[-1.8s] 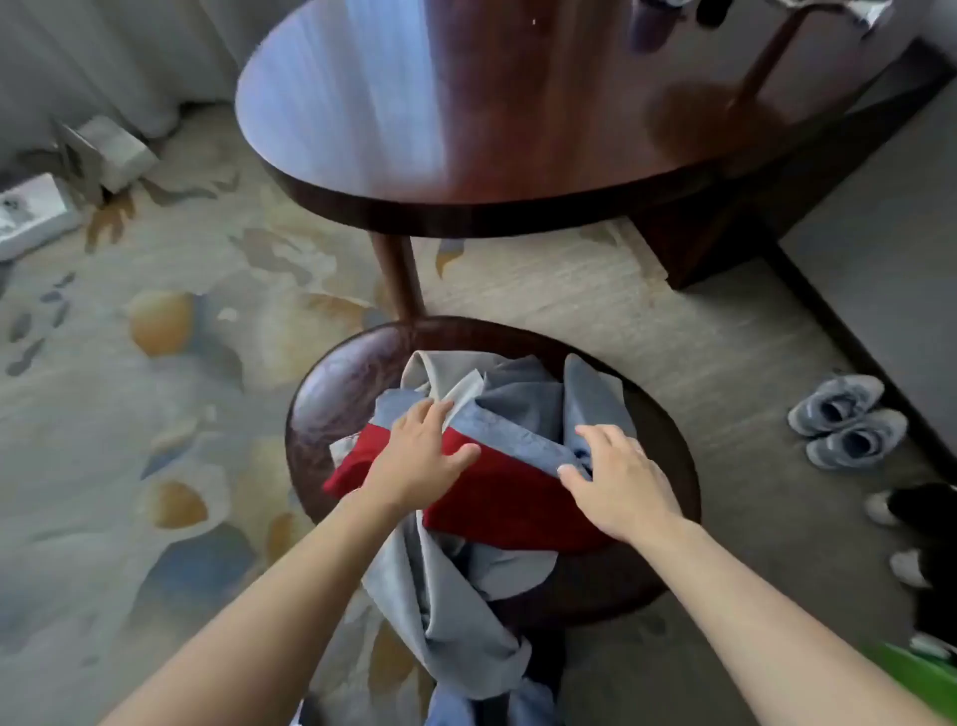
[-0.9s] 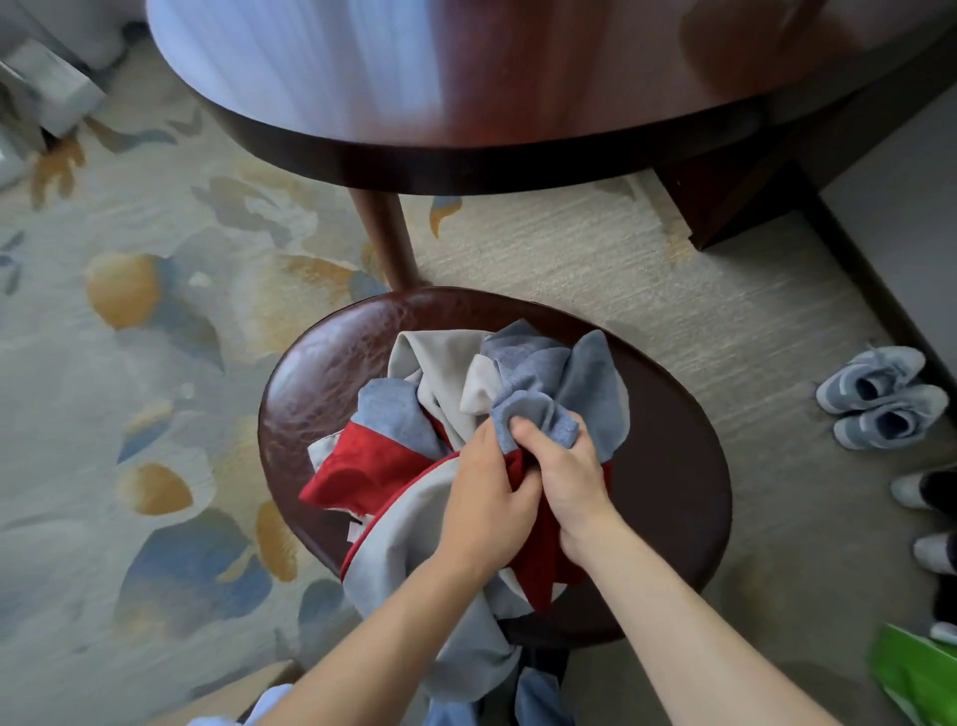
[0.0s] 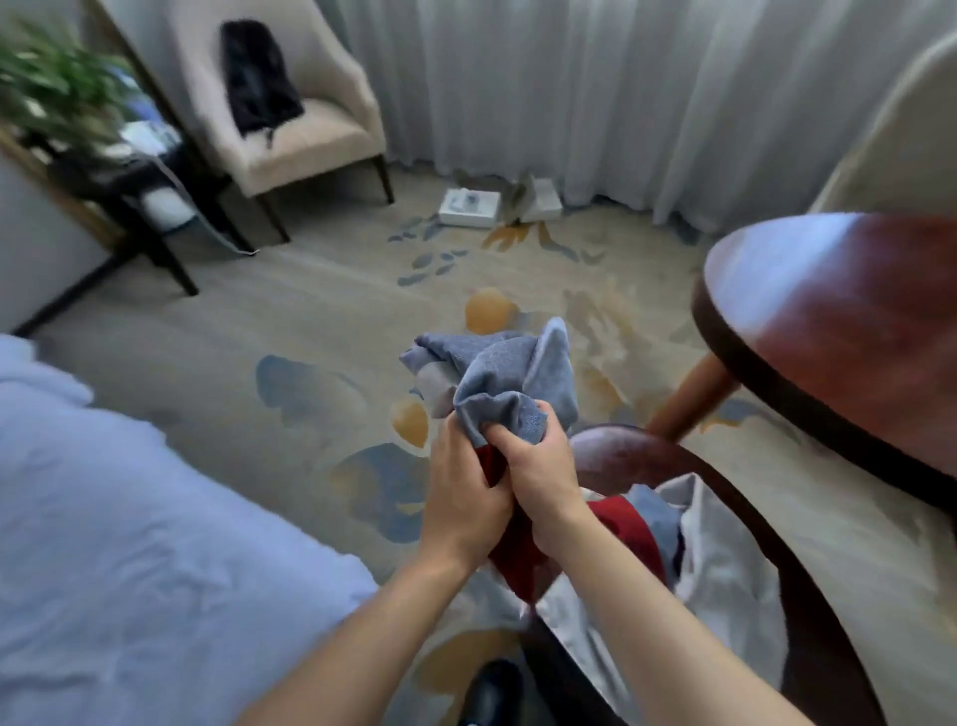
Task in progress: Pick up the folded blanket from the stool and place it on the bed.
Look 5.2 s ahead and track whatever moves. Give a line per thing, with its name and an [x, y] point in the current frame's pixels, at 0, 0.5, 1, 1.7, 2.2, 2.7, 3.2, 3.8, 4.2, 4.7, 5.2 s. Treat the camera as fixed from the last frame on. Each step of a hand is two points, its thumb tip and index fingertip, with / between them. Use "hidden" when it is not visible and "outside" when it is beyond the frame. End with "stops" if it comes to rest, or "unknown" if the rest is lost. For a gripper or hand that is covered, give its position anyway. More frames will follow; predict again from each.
red, blue and gray blanket: [498, 427] outside outside outside outside outside stops
left hand: [521, 452]/[496, 410] outside outside outside outside outside [249, 566]/[259, 509] [614, 531]/[626, 491] [634, 505]/[631, 488] [691, 523]/[656, 490] [712, 569]/[698, 525]
right hand: [480, 429]/[496, 407] outside outside outside outside outside [320, 587]/[357, 532] [702, 632]/[743, 617] [752, 670]/[795, 683] [736, 624]/[767, 648] [699, 579]/[717, 584]

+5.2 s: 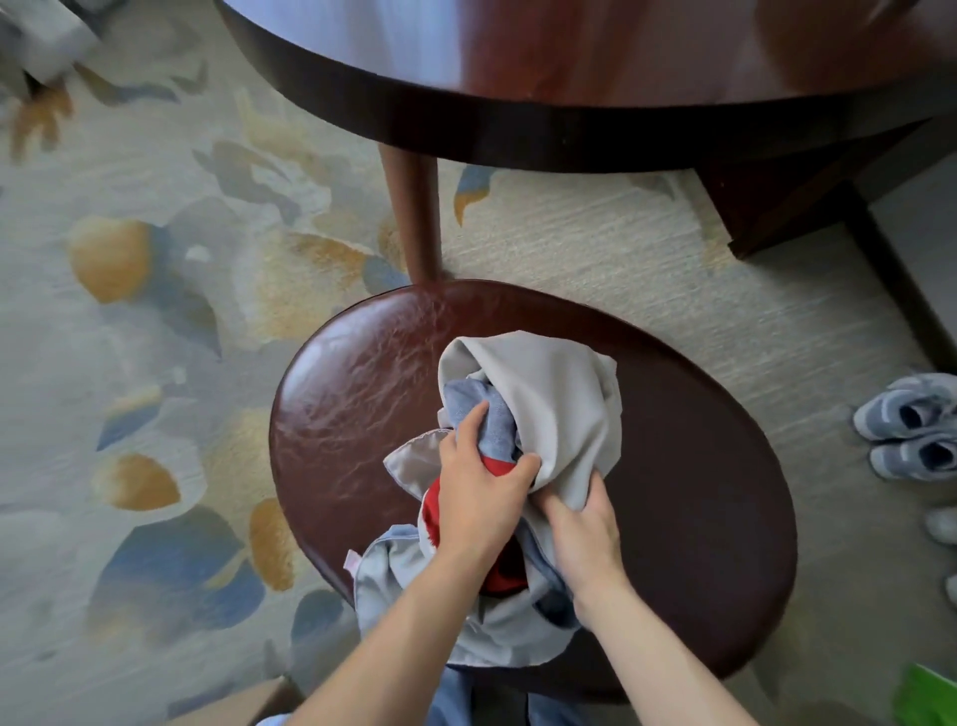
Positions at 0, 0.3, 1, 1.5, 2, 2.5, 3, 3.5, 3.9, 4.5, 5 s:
red, blue and gray blanket: [508, 486] [433, 464] hidden hidden hidden hidden hidden hidden hidden hidden hidden
left hand: [534, 456]/[489, 401] [433, 452]/[366, 391] unknown
right hand: [528, 480]/[551, 451] [441, 476]/[466, 447] unknown

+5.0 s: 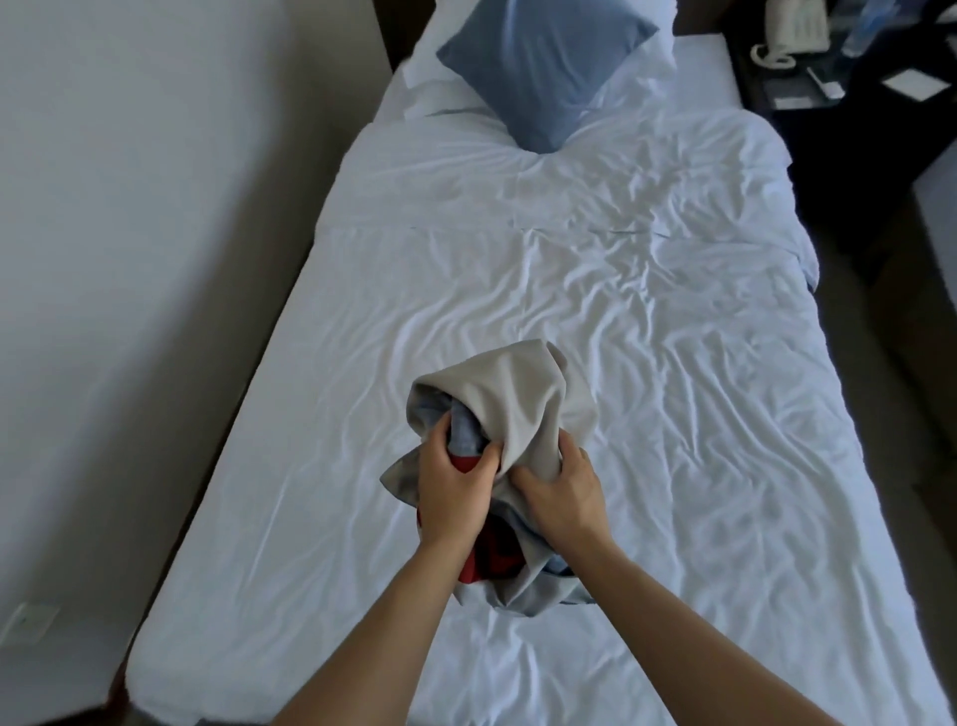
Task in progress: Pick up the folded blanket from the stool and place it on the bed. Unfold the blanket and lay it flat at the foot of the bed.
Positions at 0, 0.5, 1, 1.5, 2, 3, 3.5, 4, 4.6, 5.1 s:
red, blue and gray blanket: [498, 467] [494, 458] [488, 464] [483, 459] [498, 455] [437, 445] [432, 448] [409, 446] [376, 444] [344, 449]
left hand: [501, 438]/[473, 410] [500, 440]/[480, 414] [478, 434]/[457, 411] [442, 403]/[439, 400] [462, 398]/[456, 398] [377, 390]/[369, 379] [347, 413]/[346, 396] [315, 424]/[319, 416] [318, 435]/[307, 458] [256, 447]/[256, 463]
right hand: [514, 463]/[533, 444] [504, 449]/[513, 450] [510, 450]/[536, 428] [476, 423]/[487, 408] [550, 421]/[544, 410] [450, 371]/[448, 369] [389, 395]/[394, 398] [356, 404]/[361, 393] [314, 404]/[326, 402] [311, 384]/[313, 384]

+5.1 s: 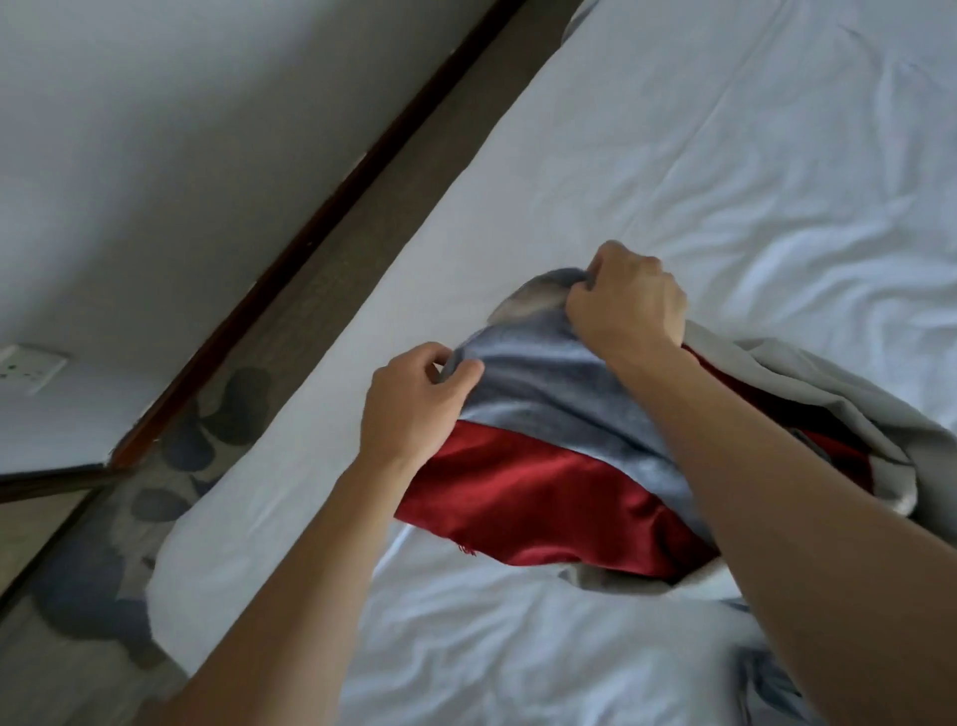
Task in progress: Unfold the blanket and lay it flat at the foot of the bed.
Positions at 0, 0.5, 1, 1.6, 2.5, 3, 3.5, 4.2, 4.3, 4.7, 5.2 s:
red, blue and gray blanket: [643, 464] [591, 451] [590, 434] [600, 450] [603, 437] [574, 419] [561, 407] [568, 415] [594, 442] [594, 442] [661, 473]
left hand: [474, 362]/[459, 389] [386, 328]/[381, 336] [401, 286]/[397, 285] [451, 248]/[462, 256] [378, 274]/[378, 273] [338, 350]/[339, 366] [307, 375]/[314, 400] [322, 348]/[313, 339] [402, 317]/[399, 309] [624, 361]/[639, 351] [781, 454]/[723, 454]
right hand: [599, 282]/[597, 280] [509, 230]/[540, 225] [509, 189]/[515, 189] [476, 262]/[474, 265] [531, 162]/[529, 146] [380, 287]/[359, 279] [341, 314]/[352, 317] [421, 280]/[413, 278] [486, 268]/[477, 269] [686, 364]/[680, 344] [794, 420]/[788, 398]

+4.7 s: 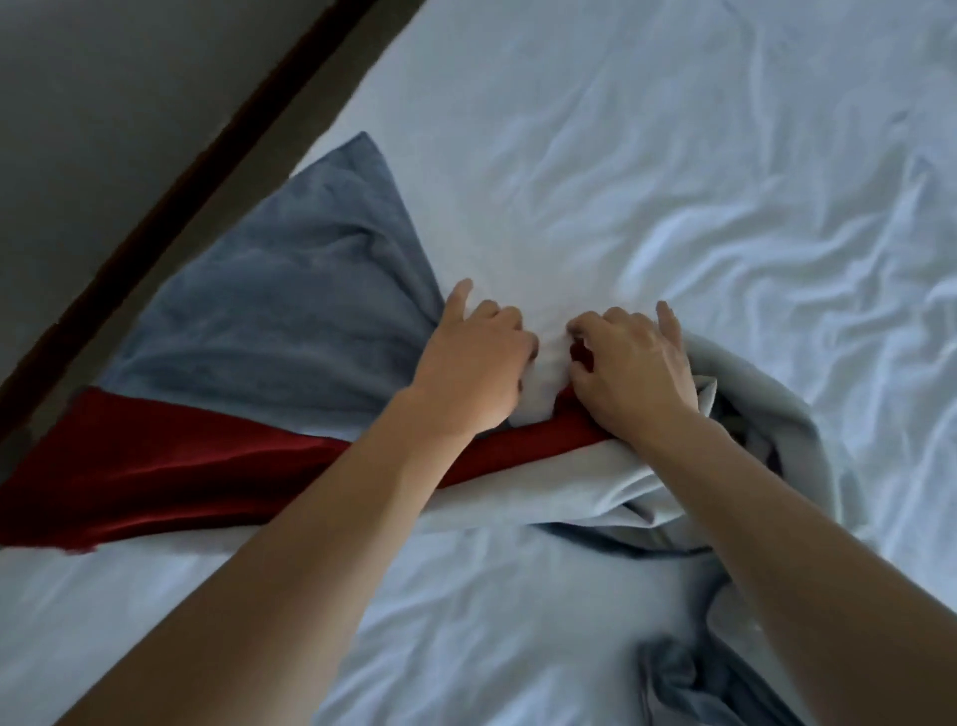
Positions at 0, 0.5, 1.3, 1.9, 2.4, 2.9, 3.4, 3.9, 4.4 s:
red, blue and gray blanket: [516, 449] [573, 462] [594, 494] [589, 502] [621, 493] [647, 504] [671, 472] [753, 535] [765, 537]
left hand: [514, 357]/[531, 344] [671, 451]/[617, 453] [721, 558]/[711, 537] [860, 651]/[865, 576] [722, 524]/[726, 497] [851, 637]/[862, 610] outside outside outside
right hand: [580, 356]/[574, 333] [684, 410]/[678, 386] [851, 560]/[844, 538] [927, 648]/[922, 597] [885, 671]/[899, 662] [881, 685]/[910, 662] outside/[942, 721] outside outside

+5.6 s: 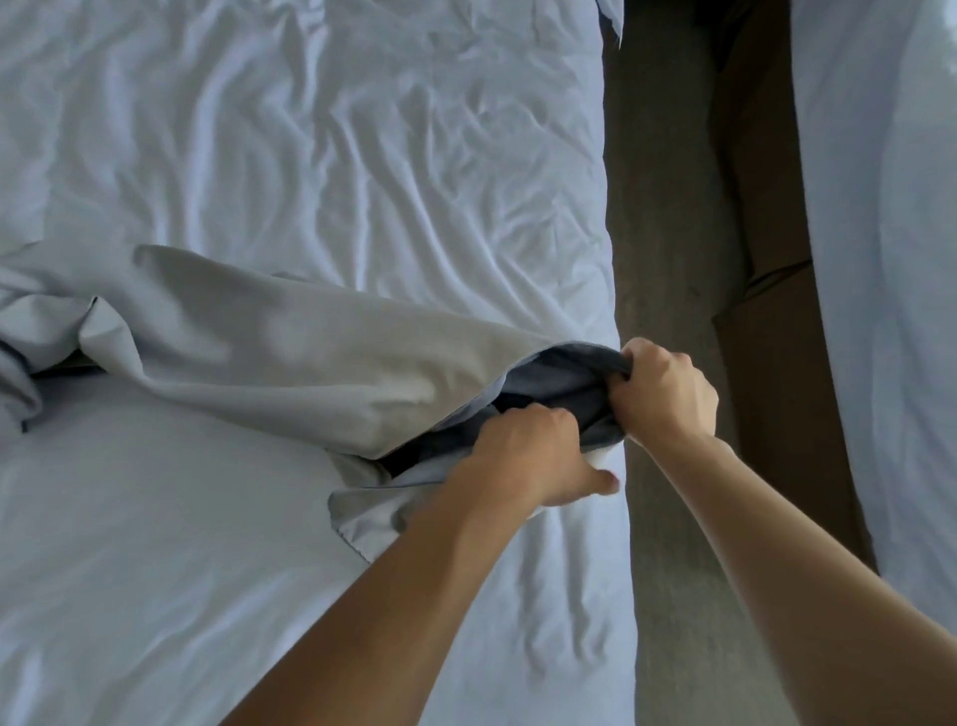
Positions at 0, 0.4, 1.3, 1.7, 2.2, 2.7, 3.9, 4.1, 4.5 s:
red, blue and gray blanket: [269, 352] [310, 365] [352, 362] [350, 362] [172, 336] [110, 327] [167, 363] [171, 356] [141, 339]
left hand: [601, 471]/[562, 458] [648, 423]/[635, 425] [619, 400]/[623, 386] [651, 378]/[652, 367] [286, 407]/[273, 353] [259, 295]/[275, 269] [399, 398]/[385, 384] [400, 356]/[408, 360] [419, 302]/[397, 323]
right hand: [629, 370]/[629, 376] [644, 358]/[648, 357] [667, 374]/[679, 357] [697, 358]/[711, 333] [358, 332]/[333, 300] [342, 327]/[341, 334] [457, 395]/[454, 359] [469, 376]/[466, 361] [470, 348]/[477, 337]

